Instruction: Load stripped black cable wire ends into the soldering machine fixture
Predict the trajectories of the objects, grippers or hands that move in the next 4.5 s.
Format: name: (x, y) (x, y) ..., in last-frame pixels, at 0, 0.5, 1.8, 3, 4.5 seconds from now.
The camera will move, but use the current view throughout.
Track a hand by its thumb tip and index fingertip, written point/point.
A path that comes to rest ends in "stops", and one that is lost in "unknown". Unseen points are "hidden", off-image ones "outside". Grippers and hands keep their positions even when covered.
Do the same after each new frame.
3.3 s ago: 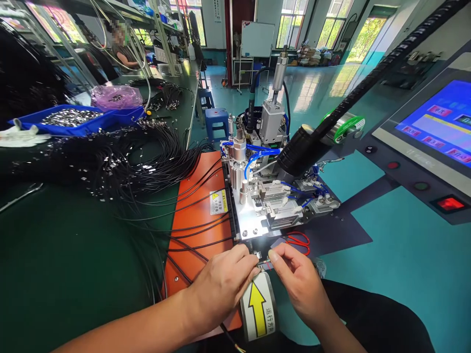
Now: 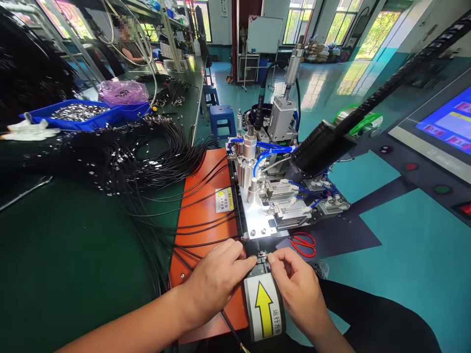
black cable with stripped wire ends: (187, 251) (187, 251) (187, 251) (200, 250) (200, 250)
black cable with stripped wire ends: (231, 328) (231, 328) (231, 328) (185, 271) (195, 255)
left hand: (243, 266)/(258, 263) (243, 266)/(257, 264) (243, 263)/(246, 271) (261, 298)/(268, 295) (262, 269)/(265, 276)
right hand: (269, 256)/(269, 269) (274, 251)/(270, 256) (269, 248)/(269, 262) unknown

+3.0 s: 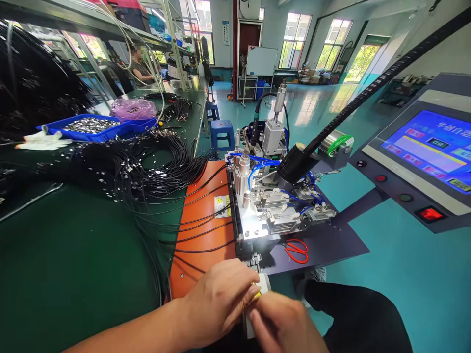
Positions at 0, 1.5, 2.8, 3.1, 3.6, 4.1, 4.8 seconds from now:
black cable with stripped wire ends: (188, 264) (196, 254) (188, 256) (187, 256) (189, 256) (190, 255) (192, 252)
left hand: (253, 291)/(259, 290) (255, 268)/(258, 275) (256, 266)/(256, 275) (255, 265)/(255, 275) (255, 266)/(255, 277) (253, 267)/(257, 275) (254, 269)/(259, 269)

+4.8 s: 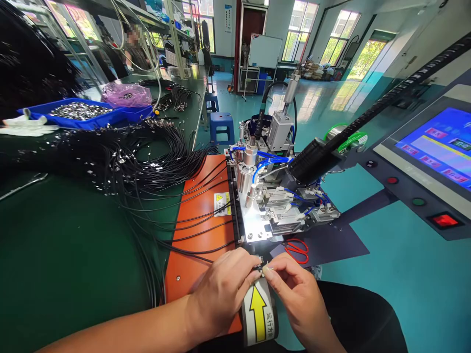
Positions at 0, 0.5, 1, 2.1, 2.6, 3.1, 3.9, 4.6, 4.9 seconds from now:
left hand: (257, 273)/(262, 272) (256, 281)/(258, 286) (255, 275)/(258, 281) (249, 269)/(258, 271) (250, 269)/(258, 270) (249, 269)/(256, 271) (248, 269)/(257, 272) (246, 270)/(253, 270) (243, 274)/(253, 267)
right hand: (267, 270)/(265, 277) (264, 267)/(264, 279) (275, 261)/(274, 274) (266, 254)/(263, 265) (266, 254)/(262, 264) (265, 254)/(263, 265) (265, 255)/(263, 265) (267, 255)/(263, 268) (262, 262)/(261, 275)

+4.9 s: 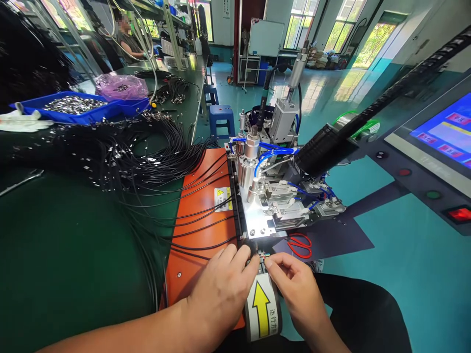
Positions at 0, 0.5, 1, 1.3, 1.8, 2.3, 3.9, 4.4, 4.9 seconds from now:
black cable with stripped wire ends: (188, 254) (188, 256) (189, 256) (189, 256) (189, 256) (188, 257) (202, 242) stops
black cable with stripped wire ends: hidden hidden hidden hidden hidden hidden (215, 288) (199, 246) (196, 244)
left hand: (245, 271)/(256, 263) (245, 272)/(254, 269) (244, 270)/(247, 281) (243, 272)/(248, 281) (244, 271)/(250, 278) (236, 270)/(242, 280) (207, 276)/(211, 288) (269, 281)/(272, 277) (269, 271)/(264, 280)
right hand: (265, 259)/(264, 271) (270, 256)/(269, 267) (272, 252)/(264, 251) (271, 252)/(267, 260) (269, 248)/(267, 259) (267, 248)/(266, 263) unknown

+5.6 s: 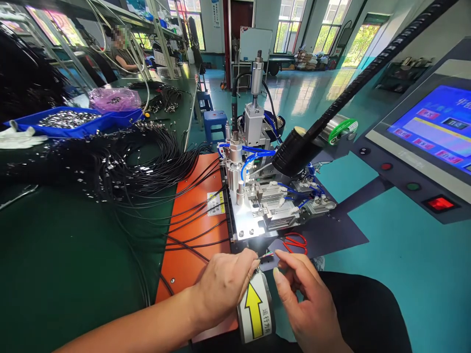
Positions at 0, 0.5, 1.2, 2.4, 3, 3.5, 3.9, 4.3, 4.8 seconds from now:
black cable with stripped wire ends: (188, 248) (188, 248) (188, 249) (187, 250) (187, 252) (182, 265) stops
left hand: (258, 267)/(254, 272) (259, 269)/(252, 277) (258, 268)/(251, 275) (258, 271)/(249, 284) (255, 270)/(247, 284) (240, 272)/(248, 275) (237, 270)/(246, 275) stops
right hand: (281, 276)/(275, 256) (279, 278)/(271, 257) (269, 264)/(267, 268) (267, 252)/(272, 270) (264, 251)/(267, 267) (261, 249)/(259, 262) stops

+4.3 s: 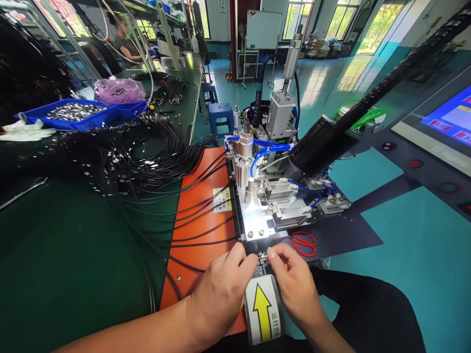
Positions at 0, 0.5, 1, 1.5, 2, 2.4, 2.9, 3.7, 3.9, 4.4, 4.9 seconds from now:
black cable with stripped wire ends: (174, 284) (174, 284) (174, 284) (174, 284) (174, 284) (174, 284) (174, 284) (174, 284) (174, 284) (174, 284) (206, 296)
left hand: (245, 270)/(253, 277) (244, 270)/(252, 277) (242, 271)/(252, 277) (241, 271)/(252, 277) (241, 278)/(252, 277) (244, 272)/(251, 278) (244, 271)/(253, 277) (242, 277)/(251, 278) (240, 281)/(246, 282) (232, 304)/(245, 266) (245, 292)/(248, 291)
right hand: (268, 249)/(267, 262) (269, 250)/(266, 261) (268, 250)/(266, 261) (268, 249)/(266, 262) (268, 259)/(268, 272) (271, 255)/(271, 267) (272, 253)/(267, 255) (268, 250)/(267, 263) (268, 250)/(266, 264) (242, 335)/outside unknown

